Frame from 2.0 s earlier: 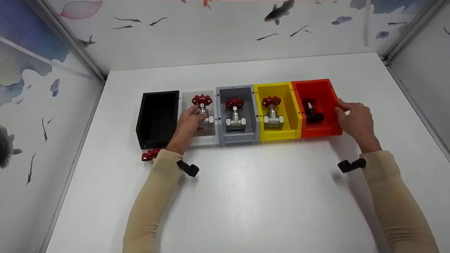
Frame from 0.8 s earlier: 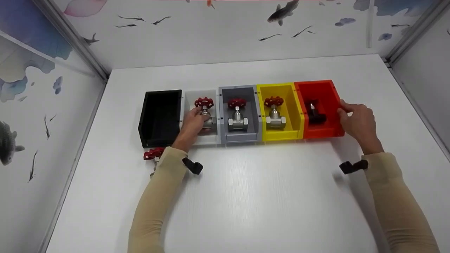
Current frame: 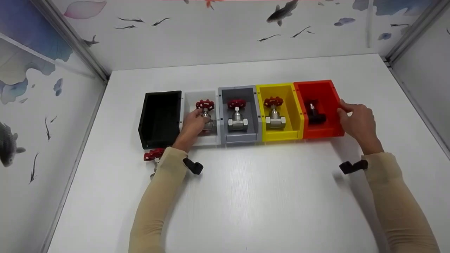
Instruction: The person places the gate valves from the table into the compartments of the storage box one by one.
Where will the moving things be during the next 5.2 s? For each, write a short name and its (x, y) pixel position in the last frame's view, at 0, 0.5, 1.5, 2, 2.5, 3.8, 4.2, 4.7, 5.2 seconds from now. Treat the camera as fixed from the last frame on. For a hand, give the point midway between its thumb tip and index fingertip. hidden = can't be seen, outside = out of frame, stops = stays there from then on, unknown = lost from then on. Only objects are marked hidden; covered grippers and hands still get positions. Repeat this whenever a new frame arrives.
left hand: (210, 113) (210, 114) (210, 115) (209, 114) (209, 115) (208, 114) (209, 114) (206, 119) (192, 126)

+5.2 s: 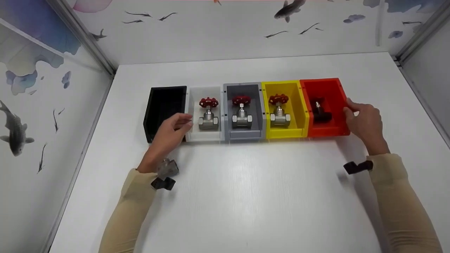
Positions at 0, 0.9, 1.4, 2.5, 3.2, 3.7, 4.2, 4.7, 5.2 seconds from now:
left hand: (196, 121) (160, 145) (157, 155) (168, 158) (168, 156) (168, 159) (166, 162) (166, 162) (167, 158)

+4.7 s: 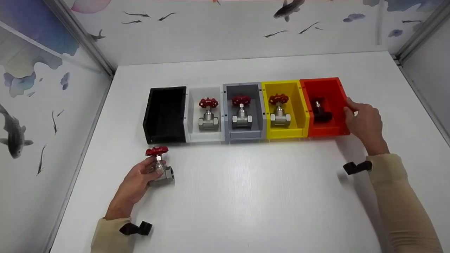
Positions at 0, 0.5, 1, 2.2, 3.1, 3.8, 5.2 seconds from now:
steel gate valve with red handwheel: (160, 165) (160, 163) (161, 155) (161, 137) (163, 123) (164, 119) (168, 115)
left hand: (166, 164) (167, 160) (167, 153) (166, 133) (168, 121) (169, 115) (172, 112)

